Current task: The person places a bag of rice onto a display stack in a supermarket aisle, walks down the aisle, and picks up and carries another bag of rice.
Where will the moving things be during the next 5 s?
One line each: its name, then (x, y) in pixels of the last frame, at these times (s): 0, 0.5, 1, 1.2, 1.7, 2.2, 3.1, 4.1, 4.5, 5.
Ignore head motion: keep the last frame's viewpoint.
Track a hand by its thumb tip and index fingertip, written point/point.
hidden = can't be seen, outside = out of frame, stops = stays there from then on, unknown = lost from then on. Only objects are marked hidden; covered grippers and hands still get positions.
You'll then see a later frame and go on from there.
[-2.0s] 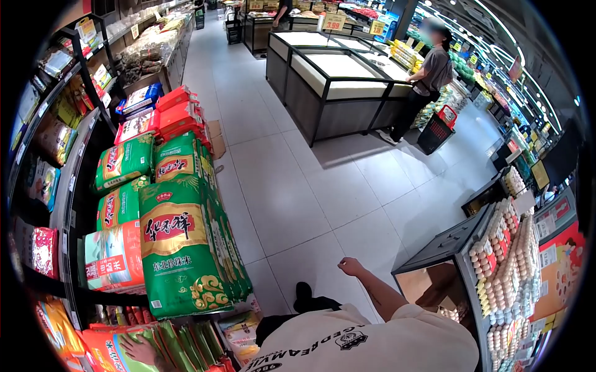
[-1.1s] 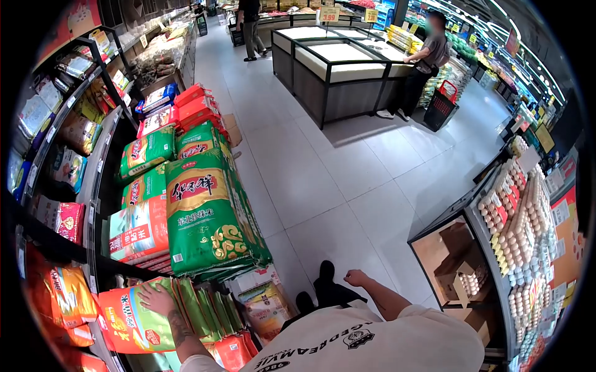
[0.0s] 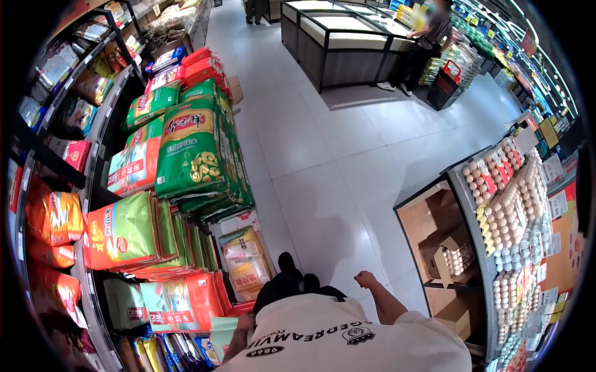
left hand: (255, 315)/(254, 313) (245, 302)/(242, 302) (241, 333)/(238, 328) (245, 335)/(238, 328) (244, 336)/(237, 330) (246, 336)/(238, 329) (227, 202)/(227, 204) (226, 141)/(225, 144) (225, 112)/(221, 120) (218, 96)/(220, 100)
right hand: (355, 277)/(358, 280) (335, 264)/(339, 263) (325, 273)/(330, 272) (318, 275)/(323, 274) (312, 279)/(316, 278) (326, 280)/(332, 280) (297, 194)/(303, 196) (286, 115)/(290, 118) (304, 100)/(308, 104) (269, 82)/(273, 84)

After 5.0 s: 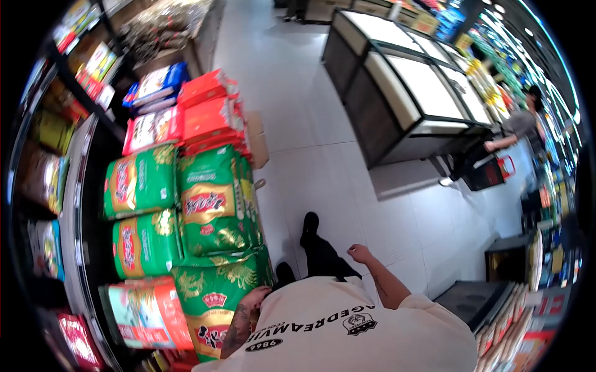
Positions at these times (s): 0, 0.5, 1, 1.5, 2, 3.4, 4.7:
left hand: (270, 290)/(272, 289) (262, 251)/(262, 248) (254, 197)/(252, 204) (227, 115)/(223, 120) (229, 126)/(226, 132) (219, 71)/(214, 75) (232, 71)/(232, 76)
right hand: (347, 251)/(350, 250) (323, 187)/(325, 187) (325, 148)/(327, 151) (327, 126)/(329, 131) (302, 87)/(304, 90) (290, 46)/(292, 49) (251, 37)/(253, 39)

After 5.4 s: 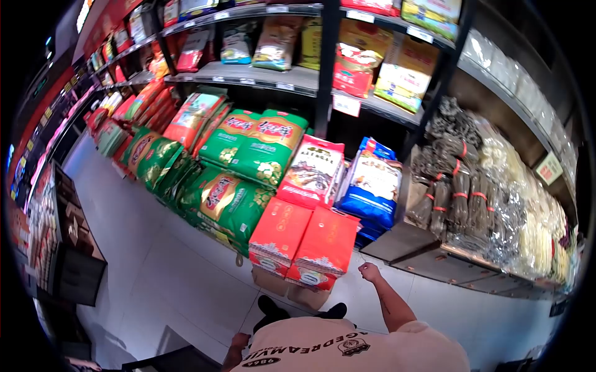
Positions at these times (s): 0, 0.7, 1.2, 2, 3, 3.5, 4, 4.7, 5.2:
left hand: (250, 341)/(248, 340) (178, 329)/(182, 330) (195, 328)/(200, 332) (150, 286)/(153, 290) (115, 260)/(118, 264) (92, 210)/(94, 212) (92, 213)/(93, 215) (89, 195)/(90, 197) (87, 190)/(88, 192)
right hand: (359, 267)/(361, 270) (237, 248)/(244, 246) (194, 234)/(200, 233) (189, 206)/(194, 207) (130, 190)/(134, 191) (116, 169)/(119, 169) (116, 166)/(119, 167) (118, 166)/(120, 166) (96, 150)/(98, 151)

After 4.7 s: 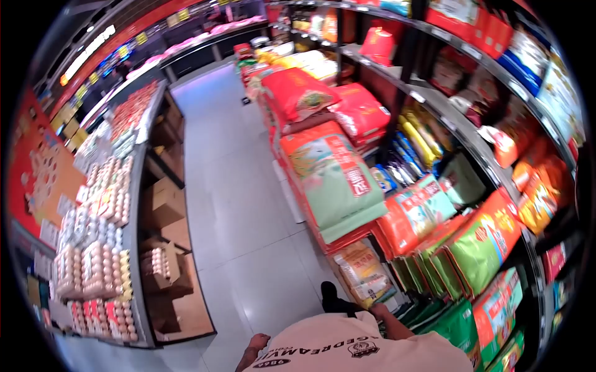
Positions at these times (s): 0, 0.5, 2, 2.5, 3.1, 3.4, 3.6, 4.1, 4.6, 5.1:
left hand: (269, 337)/(268, 338) (262, 320)/(263, 323) (198, 175)/(199, 178) (198, 166)/(198, 169) (197, 129)/(197, 132) (205, 125)/(204, 129) (211, 111)/(211, 113) (249, 69)/(250, 70) (259, 68)/(262, 67) (263, 69)/(267, 68)
right hand: (367, 309)/(370, 309) (309, 216)/(312, 219) (252, 130)/(255, 132) (264, 135)/(266, 136) (241, 109)/(243, 112) (244, 89)/(247, 91) (252, 75)/(254, 75) (260, 77)/(264, 77) (258, 79)/(262, 81) (249, 95)/(250, 99)

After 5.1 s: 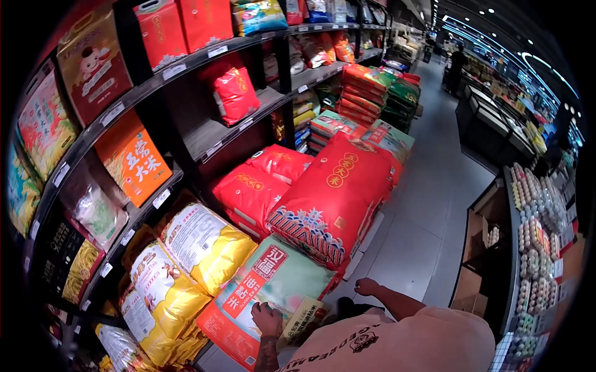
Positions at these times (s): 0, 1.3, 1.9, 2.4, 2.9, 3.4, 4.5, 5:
left hand: (274, 311)/(266, 305) (392, 167)/(390, 162) (400, 156)/(399, 150) (406, 144)/(404, 140) (414, 133)/(412, 131) (401, 126)/(398, 128) (418, 119)/(416, 120) (423, 90)/(422, 90)
right hand: (356, 290)/(358, 287) (432, 274)/(432, 278) (446, 216)/(446, 220) (453, 186)/(454, 190) (454, 162)/(455, 165) (453, 142)/(453, 145) (455, 134)/(456, 137) (453, 116)/(453, 119)

